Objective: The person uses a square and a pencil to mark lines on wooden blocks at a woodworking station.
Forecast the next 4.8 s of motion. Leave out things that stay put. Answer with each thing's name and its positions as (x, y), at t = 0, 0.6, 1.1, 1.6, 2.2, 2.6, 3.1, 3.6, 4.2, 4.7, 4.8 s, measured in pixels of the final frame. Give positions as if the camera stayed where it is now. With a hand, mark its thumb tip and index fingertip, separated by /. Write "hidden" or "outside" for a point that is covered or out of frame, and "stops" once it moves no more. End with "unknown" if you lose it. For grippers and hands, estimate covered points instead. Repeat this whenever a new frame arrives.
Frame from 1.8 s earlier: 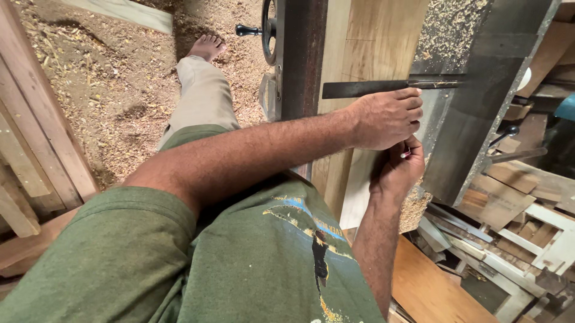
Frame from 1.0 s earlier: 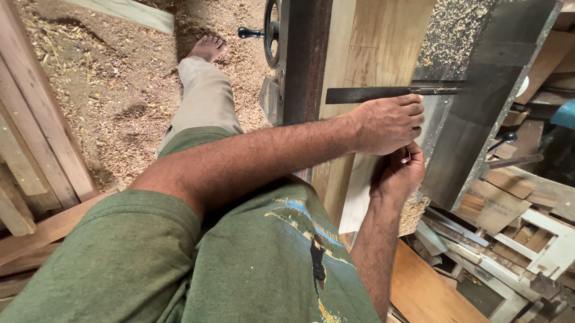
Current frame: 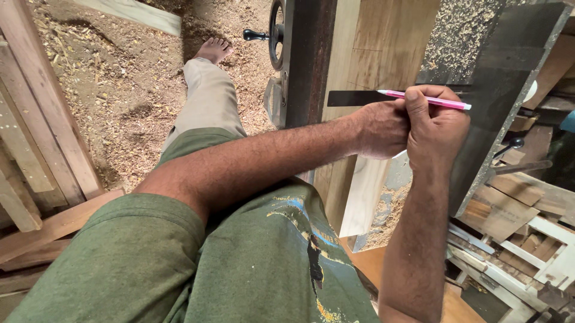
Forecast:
black metal try square: (370, 98) (371, 97) (370, 96) (376, 97) (381, 98) (374, 97) (382, 96) (381, 94) (382, 91) (371, 91) (372, 91)
pink pencil: (424, 100) (425, 99) (431, 94) (448, 94) (415, 166) (413, 164) (413, 164) (412, 164) (454, 140) (426, 98) (426, 97)
right hand: (412, 89)/(412, 92) (412, 89)/(411, 94) (421, 83)/(420, 90) (437, 80)/(436, 87) (411, 146)/(407, 142) (403, 142)/(404, 139) (410, 141)/(407, 136) (408, 141)/(406, 136) (459, 136)/(455, 122) (419, 91)/(420, 92) (417, 90)/(417, 92)

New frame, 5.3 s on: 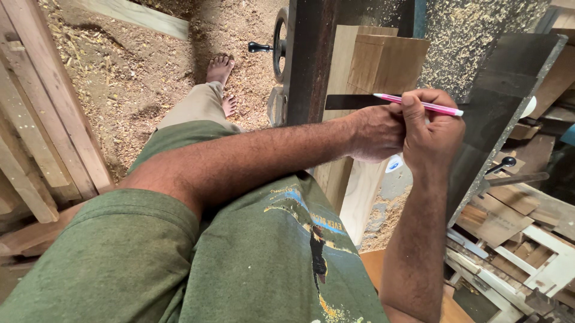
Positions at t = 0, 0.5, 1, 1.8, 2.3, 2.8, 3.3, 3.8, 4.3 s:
black metal try square: (367, 101) (366, 102) (370, 103) (409, 108) (403, 139) (409, 106) (430, 76) (439, 45) (426, 44)
pink pencil: (418, 104) (420, 101) (445, 99) (413, 162) (433, 203) (453, 144) (462, 121) (469, 85) (468, 91)
left hand: (397, 145)/(400, 134) (396, 142)/(401, 132) (396, 146)/(398, 134) (396, 105)/(422, 83) (362, 126)/(373, 109) (317, 71)/(328, 41) (207, 148)/(192, 133) (199, 154)/(184, 147) (193, 146)/(185, 140)
right hand: (408, 95)/(406, 99) (412, 91)/(412, 97) (433, 86)/(433, 93) (409, 151)/(410, 139) (420, 183)/(420, 171) (436, 130)/(439, 134) (453, 101)/(455, 105) (464, 69)/(452, 87) (458, 76)/(454, 86)

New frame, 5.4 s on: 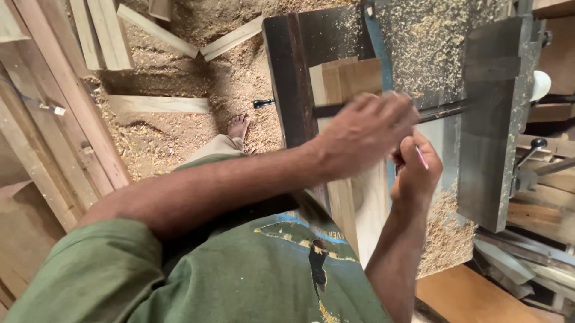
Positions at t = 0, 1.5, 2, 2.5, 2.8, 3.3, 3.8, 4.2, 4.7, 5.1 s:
black metal try square: (337, 110) (315, 66) (314, 61) (303, 59) (302, 66) (304, 66) (305, 62) (305, 54) (309, 56) (337, 74)
pink pencil: (420, 156) (396, 144) (398, 143) (396, 78) (368, 68) (368, 66) (383, 68) (404, 62) (416, 64) (398, 133)
left hand: (392, 138)/(406, 114) (381, 125)/(386, 112) (379, 126)/(382, 115) (383, 118)/(381, 111) (378, 123)/(379, 113) (379, 125)/(378, 116) (378, 125)/(377, 117) (379, 123)/(377, 115) (380, 122)/(380, 112) (368, 139)/(390, 127)
right hand: (405, 141)/(404, 126) (380, 126)/(384, 121) (382, 126)/(385, 120) (397, 73)/(393, 76) (361, 59)/(363, 68) (358, 57)/(361, 67) (369, 57)/(374, 69) (390, 50)/(397, 63) (408, 53)/(410, 64) (395, 117)/(390, 113)

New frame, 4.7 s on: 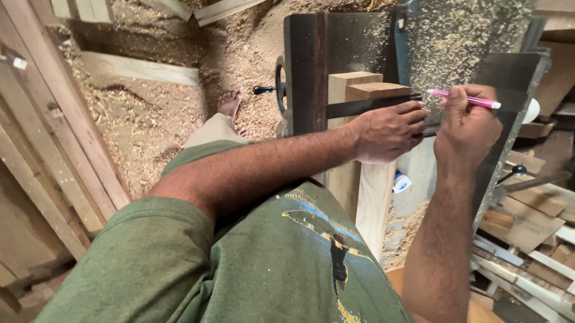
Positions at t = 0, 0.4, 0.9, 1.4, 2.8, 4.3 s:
black metal try square: (377, 105) (397, 118) (451, 223) (441, 212) stops
pink pencil: (463, 99) (422, 156) hidden hidden (355, 217) (377, 162)
long wooden block: (373, 170) (373, 170) (373, 170) (373, 170) (389, 120) (359, 112)
left hand: (410, 148)/(410, 135) (397, 165)/(422, 156) (295, 125)/(298, 116) (300, 163)/(306, 153) (383, 147)/(353, 106) (339, 91)/(344, 122)
right hand: (458, 88)/(455, 95) (423, 141)/(417, 134) (422, 225)/(424, 222) (421, 225)/(420, 222) (340, 204)/(361, 204) (378, 139)/(379, 145)

